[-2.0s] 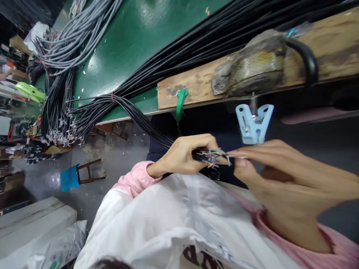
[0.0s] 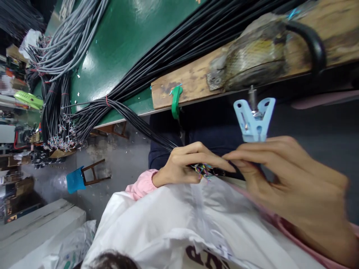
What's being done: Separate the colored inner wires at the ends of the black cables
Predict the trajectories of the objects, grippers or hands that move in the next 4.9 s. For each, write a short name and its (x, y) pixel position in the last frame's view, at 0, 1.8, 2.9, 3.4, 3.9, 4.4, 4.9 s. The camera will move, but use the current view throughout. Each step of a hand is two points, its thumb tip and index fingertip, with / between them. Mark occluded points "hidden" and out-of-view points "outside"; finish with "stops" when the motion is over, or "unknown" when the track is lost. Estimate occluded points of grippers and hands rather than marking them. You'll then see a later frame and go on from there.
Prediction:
bunch of black cables with colored wire ends: (160, 140) (161, 137) (156, 143) (155, 144) (154, 143) stops
left hand: (214, 177)/(229, 171) (246, 164)/(234, 160) (203, 164)/(218, 157) (201, 165)/(216, 157) (205, 163)/(216, 153) (210, 159)/(215, 152) (201, 161)/(215, 153)
right hand: (227, 154)/(221, 162) (267, 135)/(252, 151) (223, 159)/(218, 160) (233, 157)/(228, 156) unknown

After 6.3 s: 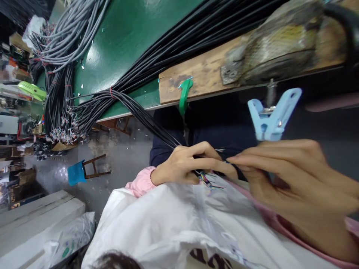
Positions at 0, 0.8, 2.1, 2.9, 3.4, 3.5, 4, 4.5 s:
left hand: (208, 174)/(230, 171) (223, 168)/(230, 161) (245, 164)/(243, 158) (217, 161)/(229, 152) (223, 161)/(239, 154) (218, 161)/(236, 154) (211, 163)/(220, 155) (207, 162)/(220, 157)
right hand: (235, 158)/(229, 169) (248, 148)/(248, 158) (295, 122)/(261, 131) (247, 152)/(237, 151) (268, 156)/(257, 167) (269, 156)/(257, 164) (251, 149)/(241, 154) (253, 147)/(244, 155)

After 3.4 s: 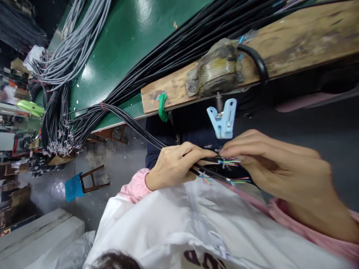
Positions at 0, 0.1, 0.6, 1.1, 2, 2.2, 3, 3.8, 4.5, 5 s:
left hand: (201, 160)/(212, 153) (199, 161)/(212, 153) (195, 164)/(201, 156) (191, 163)/(202, 158) (190, 164)/(201, 157) (192, 163)/(202, 158) (192, 159)/(198, 156) (192, 159)/(199, 157) (202, 165)/(213, 160) (200, 166)/(207, 162)
right hand: (229, 152)/(222, 162) (229, 152)/(222, 160) (216, 148)/(211, 152) (218, 146)/(212, 153) (209, 151)/(207, 158) (210, 154)/(207, 161) (203, 147)/(198, 148) (207, 152)/(201, 155) (217, 147)/(211, 156) (212, 153)/(205, 160)

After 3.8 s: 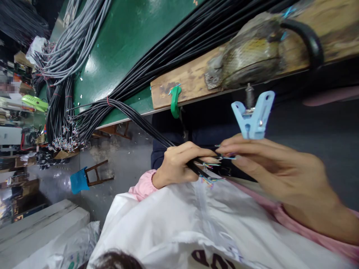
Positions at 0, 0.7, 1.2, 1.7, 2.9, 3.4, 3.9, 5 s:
light blue plastic clip: (252, 117) (252, 117) (252, 117) (252, 117) (253, 126) (252, 123) (250, 120) (250, 120)
left hand: (206, 160)/(216, 158) (217, 167)/(230, 161) (215, 167)/(222, 163) (219, 171)/(225, 165) (264, 172)/(239, 156) (300, 177)/(240, 158) (284, 180)/(244, 156) (220, 161)/(218, 155)
right hand: (227, 154)/(219, 156) (240, 149)/(232, 159) (234, 155)/(225, 163) (238, 158)/(232, 164) (267, 103)/(229, 131) unknown

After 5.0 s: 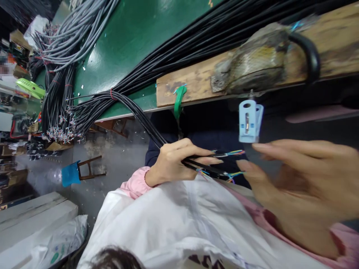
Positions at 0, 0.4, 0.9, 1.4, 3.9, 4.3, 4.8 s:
bunch of black cables with colored wire ends: (156, 137) (160, 133) (161, 134) (157, 137) (161, 126) (159, 128) (157, 128)
left hand: (215, 161)/(212, 154) (213, 157)/(231, 156) (209, 166)/(218, 162) (208, 169)/(220, 155) (290, 148)/(231, 151) (262, 160)/(230, 155) (222, 157)/(217, 150)
right hand: (233, 156)/(236, 151) (260, 169)/(249, 169) (245, 159)/(240, 164) (228, 159)/(223, 166) (286, 95)/(217, 128) (287, 123)/(249, 137) (226, 150)/(233, 157)

